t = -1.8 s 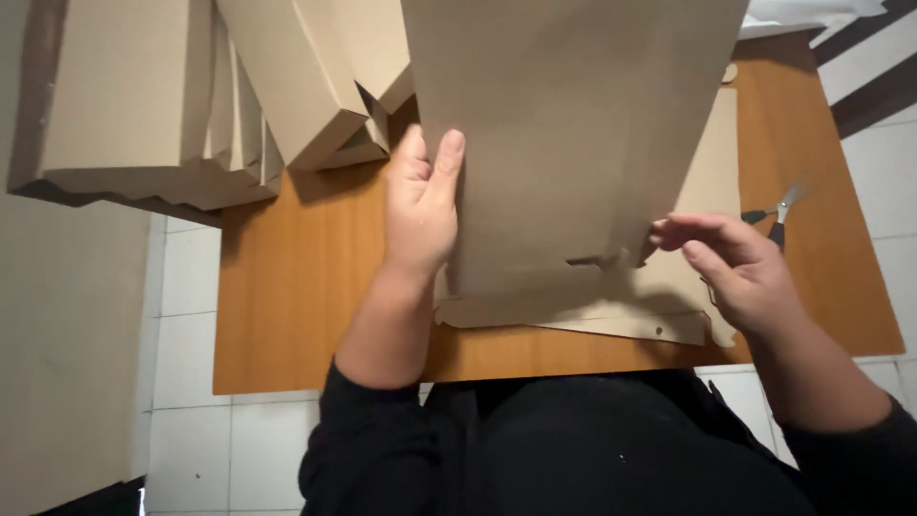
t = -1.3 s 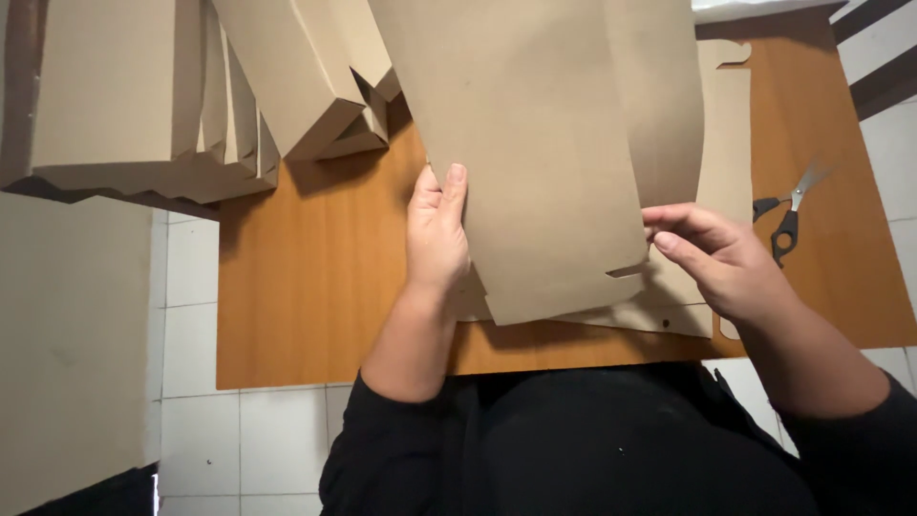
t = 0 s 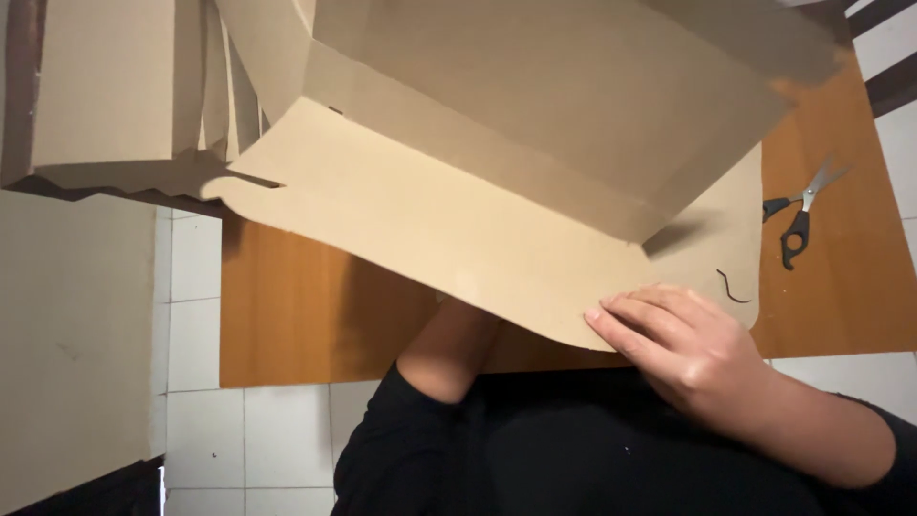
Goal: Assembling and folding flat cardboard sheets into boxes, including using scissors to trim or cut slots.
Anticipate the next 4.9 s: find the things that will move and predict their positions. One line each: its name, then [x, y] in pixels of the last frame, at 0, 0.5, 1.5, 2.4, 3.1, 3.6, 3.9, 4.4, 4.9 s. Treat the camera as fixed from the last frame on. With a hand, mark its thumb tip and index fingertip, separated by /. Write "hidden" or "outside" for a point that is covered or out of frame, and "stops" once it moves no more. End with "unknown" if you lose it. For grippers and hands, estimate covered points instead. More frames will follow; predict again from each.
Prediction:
brown die-cut cardboard box blank: [516, 158] [589, 151] [581, 140] [590, 140] [576, 140] [570, 137] [568, 134] [569, 132] [560, 131]
black-handled scissors: [802, 205] [802, 205] [802, 205] [802, 205] [802, 205] [802, 205] [826, 125] [793, 143] [797, 155]
left hand: [484, 196]/[495, 179] [471, 258]/[477, 239] [570, 259]/[536, 251] [502, 272]/[512, 239] [543, 251]/[527, 253] [537, 253]/[522, 254] [533, 250]/[516, 253] [528, 252]/[513, 255] [525, 251]/[506, 255]
right hand: [626, 344]/[595, 313] [727, 263]/[695, 251] [578, 253]/[615, 252] [688, 264]/[665, 226] [695, 279]/[705, 268] [782, 208]/[803, 187] [789, 155]/[813, 138] [780, 169]/[812, 160] [790, 188]/[808, 163]

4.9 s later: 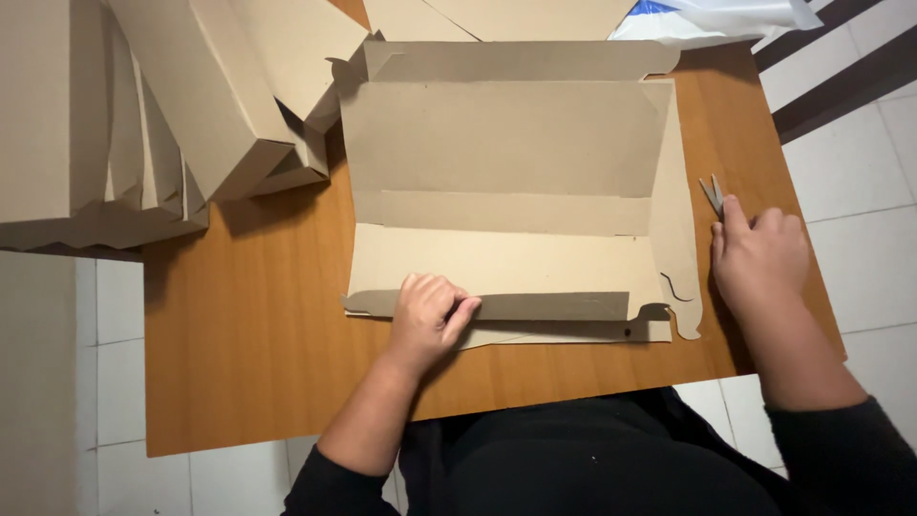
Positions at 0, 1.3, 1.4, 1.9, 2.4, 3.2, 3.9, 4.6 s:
brown die-cut cardboard box blank: [504, 183] [612, 212] [588, 224] [575, 203] [566, 201] [547, 204] [523, 205] [522, 211]
black-handled scissors: [718, 205] hidden hidden hidden [727, 271] stops
left hand: [477, 300]/[459, 306] [459, 259]/[457, 258] [447, 256]/[451, 250] [479, 357]/[465, 353] [471, 328]/[428, 314] [494, 305]/[465, 310] [475, 306]/[449, 315] [448, 318]/[418, 328]
right hand: [717, 226]/[730, 203] [634, 329]/[625, 313] [598, 346]/[577, 334] [548, 342]/[536, 326] [524, 323]/[545, 287] [583, 335]/[602, 327] [516, 319]/[541, 289] [596, 369]/[583, 318]

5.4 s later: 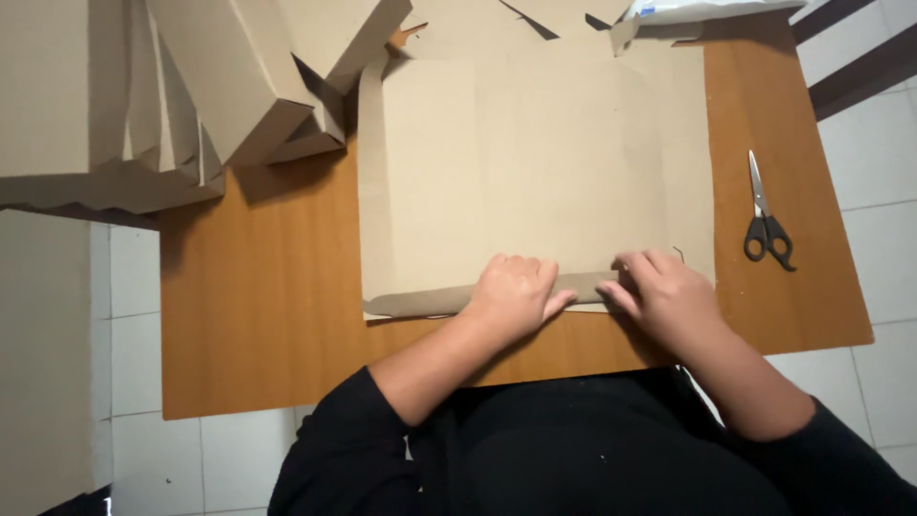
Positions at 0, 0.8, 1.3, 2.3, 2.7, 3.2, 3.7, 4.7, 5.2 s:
brown die-cut cardboard box blank: [523, 179] [518, 176] [515, 177] [672, 121] [627, 147] [602, 164] [562, 179] [540, 175] [545, 171]
left hand: [571, 295]/[543, 282] [569, 296]/[576, 266] [560, 291]/[551, 275] [582, 350]/[571, 289] [555, 269]/[574, 231] [464, 247]/[488, 235] [505, 309]/[492, 276] [471, 307]/[431, 296] [518, 274]/[499, 278]
right hand: [601, 287]/[618, 266] [646, 336]/[655, 284] [641, 288]/[655, 267] [773, 180]/[765, 175] [605, 266]/[592, 261] [693, 250]/[732, 242] [575, 311]/[561, 299] [543, 285]/[581, 255] [567, 330]/[574, 268]

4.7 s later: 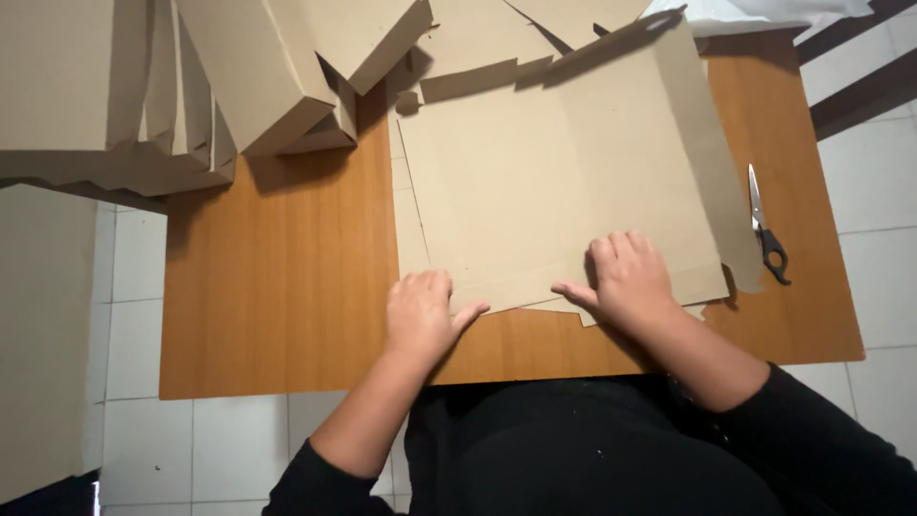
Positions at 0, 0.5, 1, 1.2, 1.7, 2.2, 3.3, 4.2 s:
brown die-cut cardboard box blank: [562, 179] [569, 175] [544, 177] [542, 179] [541, 178] [538, 185] [528, 186] [527, 186]
left hand: [485, 307]/[445, 293] [536, 276]/[516, 279] [530, 285]/[505, 273] [549, 298]/[522, 277] [550, 294]/[543, 256] [521, 286]/[509, 254] [578, 294]/[573, 269] [580, 288]/[580, 266]
right hand: [558, 288]/[598, 261] [582, 334]/[592, 273] [565, 304]/[571, 290] [557, 290]/[573, 276] [554, 287]/[586, 273] [622, 328]/[621, 283] [603, 293]/[632, 271] [652, 313]/[661, 303]

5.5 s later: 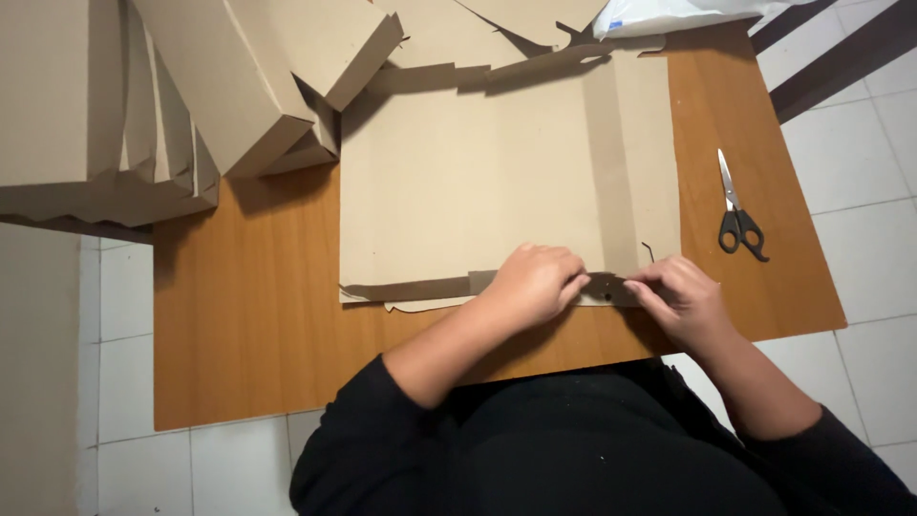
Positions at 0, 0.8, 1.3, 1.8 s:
brown die-cut cardboard box blank: [490, 183] [484, 183] [478, 184] [508, 193]
left hand: [585, 281]/[575, 281] [579, 282]/[571, 280] [573, 277]/[567, 273] [376, 277]/[395, 260]
right hand: [630, 286]/[635, 279] [612, 280]/[623, 277] [597, 287]/[605, 280] [669, 265]/[675, 249]

